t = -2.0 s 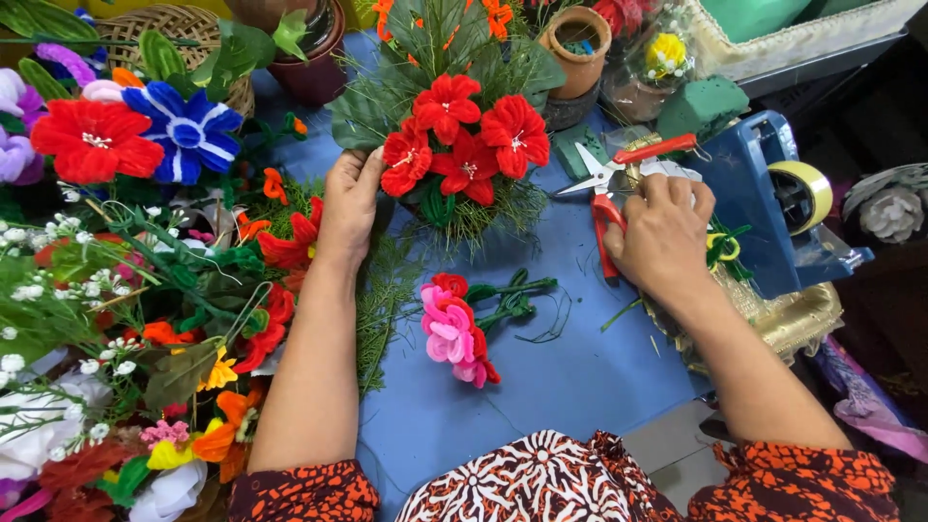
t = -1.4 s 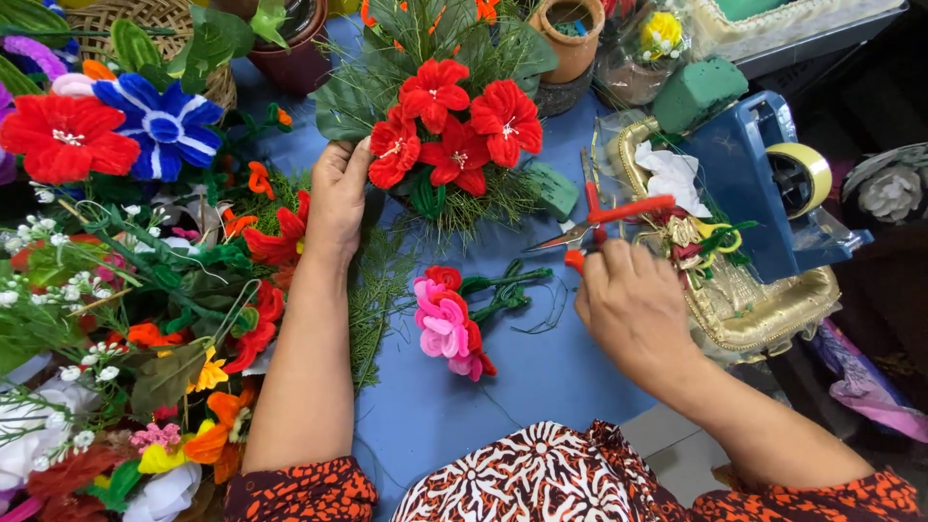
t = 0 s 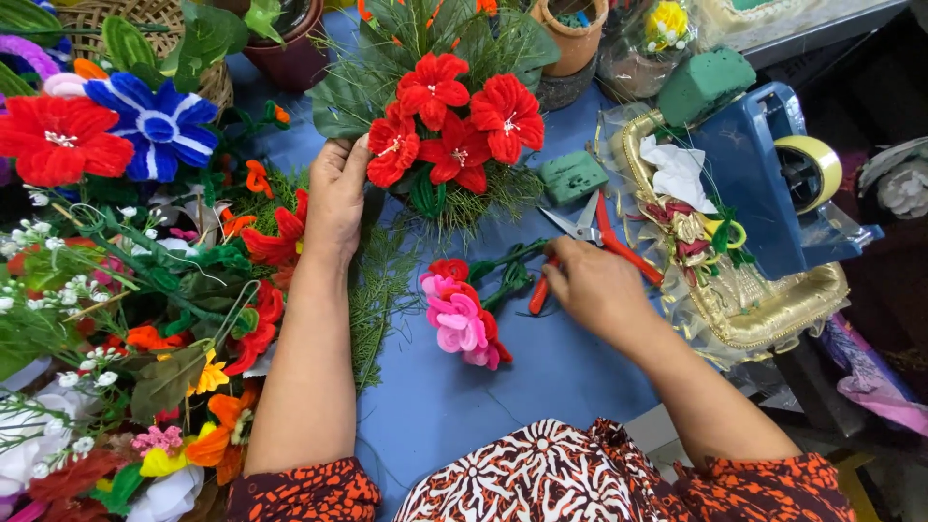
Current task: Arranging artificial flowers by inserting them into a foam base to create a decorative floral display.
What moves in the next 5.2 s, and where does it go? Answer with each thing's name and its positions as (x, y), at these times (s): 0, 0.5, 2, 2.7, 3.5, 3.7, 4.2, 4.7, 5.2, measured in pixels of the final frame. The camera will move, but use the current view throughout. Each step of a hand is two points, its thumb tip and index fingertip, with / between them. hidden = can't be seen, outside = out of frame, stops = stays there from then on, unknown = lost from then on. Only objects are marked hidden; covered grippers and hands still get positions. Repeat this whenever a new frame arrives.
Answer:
right hand: (545, 270)/(551, 258) (596, 216)/(611, 210) (684, 185)/(670, 177) (704, 145)/(690, 142) (688, 155)/(687, 155) (709, 137)/(701, 153) (712, 140)/(704, 138) (672, 232)/(677, 174) (699, 159)/(699, 145)

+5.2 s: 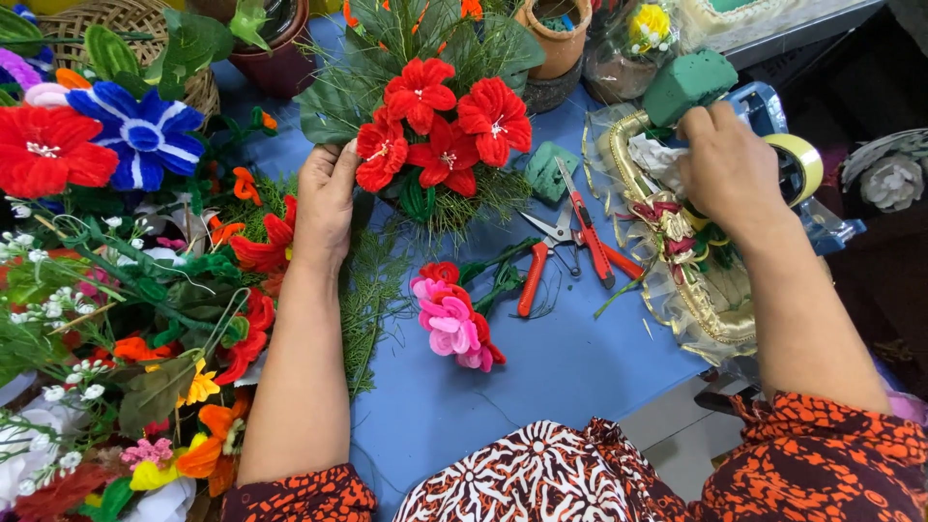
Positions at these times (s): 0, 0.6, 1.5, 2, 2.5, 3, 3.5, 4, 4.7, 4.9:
green pipe-cleaner leaf on a stem: hidden hidden hidden hidden (662, 120) (695, 62) (623, 83) (583, 98) (527, 104) (429, 168)
left hand: (354, 143)/(362, 138) (353, 144)/(360, 138) (352, 139)/(360, 140) (352, 140)/(360, 140) (354, 143)/(362, 133) (356, 142)/(362, 141) (355, 143)/(363, 139) (353, 148)/(362, 143) (376, 173)/(381, 177) (477, 214)/(491, 177)
right hand: (686, 156)/(686, 143) (650, 172)/(667, 166) (661, 169)/(661, 168) (653, 168)/(660, 161) (681, 141)/(686, 146) (708, 98)/(698, 84) (651, 142)/(634, 99) (621, 166)/(601, 130) (573, 199)/(564, 177) (514, 230)/(507, 217)

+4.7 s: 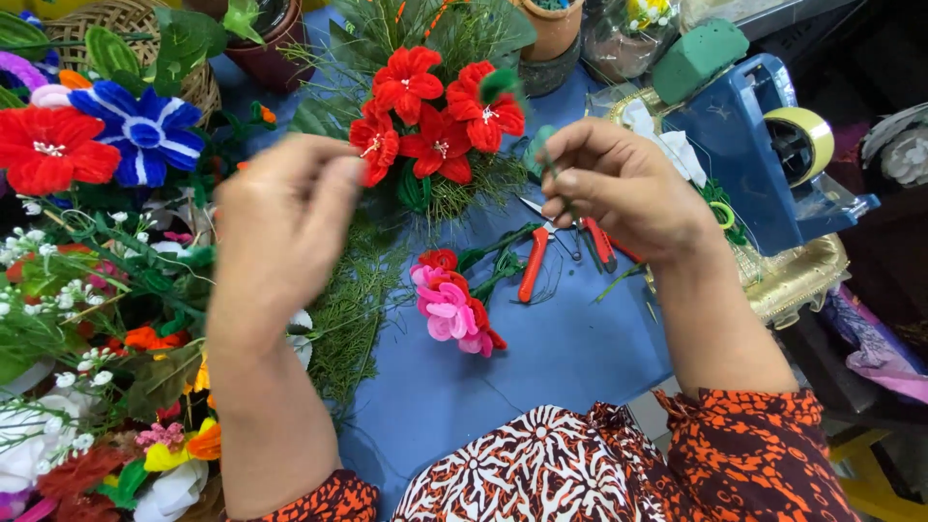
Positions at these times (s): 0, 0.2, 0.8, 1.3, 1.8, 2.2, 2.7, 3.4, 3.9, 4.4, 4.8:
green pipe-cleaner leaf on a stem: (508, 87) (408, 156) (318, 146) (321, 148) (399, 192) (403, 165) (357, 173) (475, 246) (392, 170) (460, 286) (468, 183)
left hand: (356, 162)/(364, 166) (454, 199)/(472, 163) (375, 140)/(393, 132) (384, 148)/(402, 139) (456, 171)/(460, 159) (450, 158)/(460, 163) (421, 154)/(430, 168) (469, 177)/(463, 161) (461, 199)/(472, 215) (484, 210)/(473, 192) (501, 222)/(470, 235)
right hand: (558, 183)/(548, 160) (497, 215)/(490, 202) (542, 170)/(498, 149) (522, 191)/(493, 167) (491, 172)/(469, 171) (497, 168)/(478, 180) (472, 177)/(454, 164) (467, 148)/(458, 150) (502, 233)/(500, 260) (539, 113)/(521, 134) (502, 255)/(480, 198)

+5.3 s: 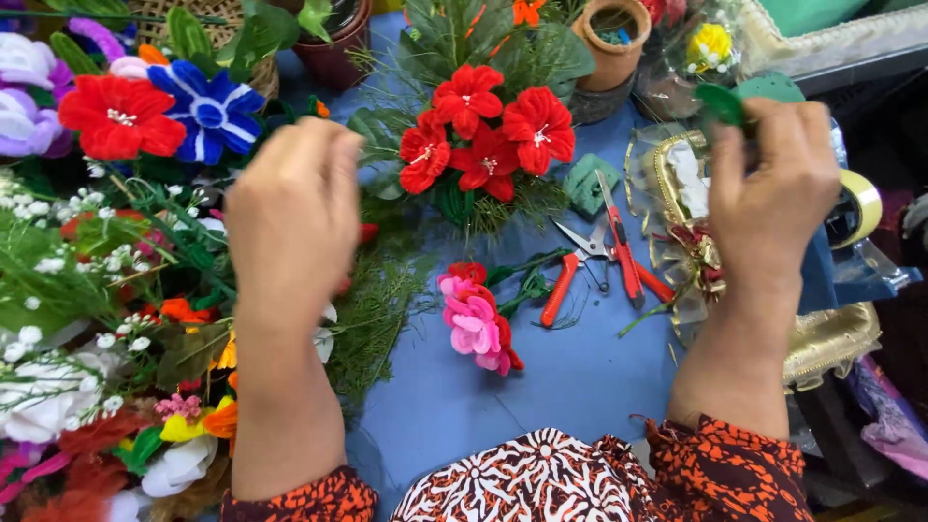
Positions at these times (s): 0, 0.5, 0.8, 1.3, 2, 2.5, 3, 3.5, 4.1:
green pipe-cleaner leaf on a stem: (722, 106) (706, 153) hidden hidden hidden hidden hidden hidden hidden
dark green leaf sprig: (377, 141) (366, 139) (370, 123) (379, 117) (382, 113) (378, 114) (380, 115) (371, 107) (350, 100)
left hand: (350, 138)/(348, 151) (365, 142)/(334, 208) (386, 150)/(365, 184) (408, 141)/(412, 134) (407, 146)/(411, 134) (418, 147)/(419, 126) (394, 141)/(400, 145) (375, 131)/(374, 145) (404, 169)/(395, 116)
right hand: (721, 114)/(739, 111) (707, 164)/(730, 158) (729, 121)/(705, 133) (597, 126)/(572, 131) (597, 125)/(578, 139) (598, 123)/(576, 139) (600, 134)/(585, 125) (398, 140)/(393, 140) (342, 146)/(347, 145)

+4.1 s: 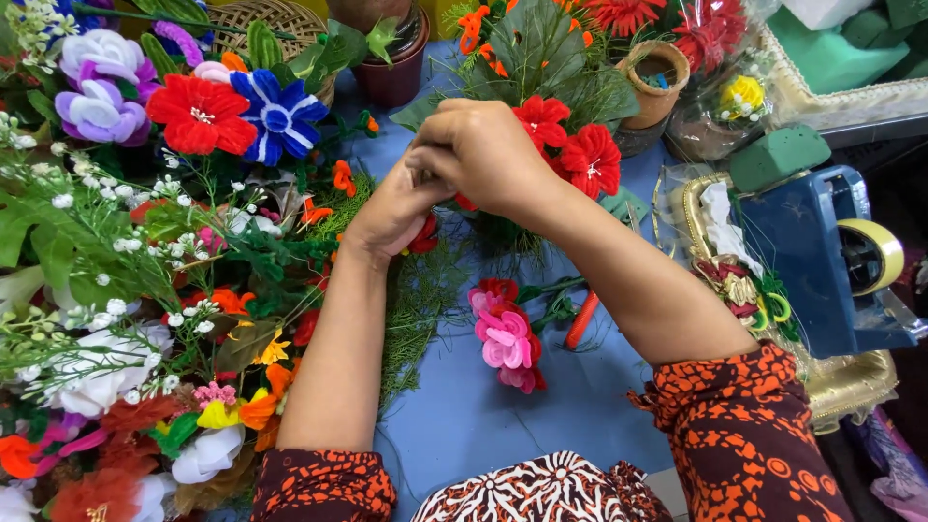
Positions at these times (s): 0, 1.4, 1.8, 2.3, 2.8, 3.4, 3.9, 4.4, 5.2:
dark green leaf sprig: (416, 115) hidden (434, 161) (444, 178) (444, 175) (442, 175) (443, 156) (445, 155) (445, 162)
short green stem piece: hidden hidden (407, 155) (375, 143) (381, 147) (386, 138) hidden hidden hidden
left hand: (460, 182)/(456, 133) (449, 171)/(455, 147) (444, 176)/(449, 161) (411, 143)/(423, 116) (370, 123)/(392, 111) (413, 132)/(409, 115) (455, 153)/(459, 132) (454, 143)/(466, 134) (446, 166)/(441, 179)
right hand: (411, 155)/(414, 155) (385, 162)/(344, 144) (455, 166)/(388, 112) (470, 122)/(451, 142) (475, 123)/(463, 141) (469, 124)/(463, 145) (463, 131)/(453, 143) stops

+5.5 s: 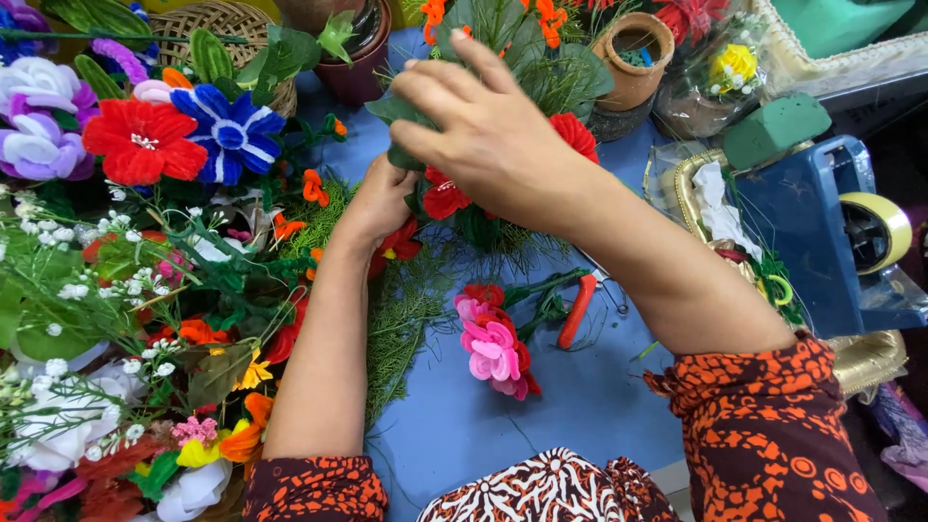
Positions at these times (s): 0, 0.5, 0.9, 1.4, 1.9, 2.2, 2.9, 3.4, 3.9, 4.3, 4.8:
dark green leaf sprig: (399, 123) (396, 142) (401, 142) (393, 154) stops
left hand: (424, 169)/(420, 180) (431, 174)/(444, 162) (443, 174)/(445, 158) (427, 170)/(427, 168) (423, 181)/(413, 188) (425, 180)/(424, 179) (426, 180)/(425, 178) (444, 180)/(447, 163) (444, 180)/(447, 164) (443, 177)/(441, 145) (437, 177)/(433, 140)
right hand: (437, 135)/(407, 133) (608, 148)/(608, 131) (529, 126)/(528, 123) (397, 110)/(382, 112) (414, 92)/(412, 109) (413, 94)/(413, 106) (415, 101)/(415, 110) (411, 103)/(411, 104) (417, 98)/(416, 110) (418, 97)/(417, 108) (401, 131)/(388, 110)

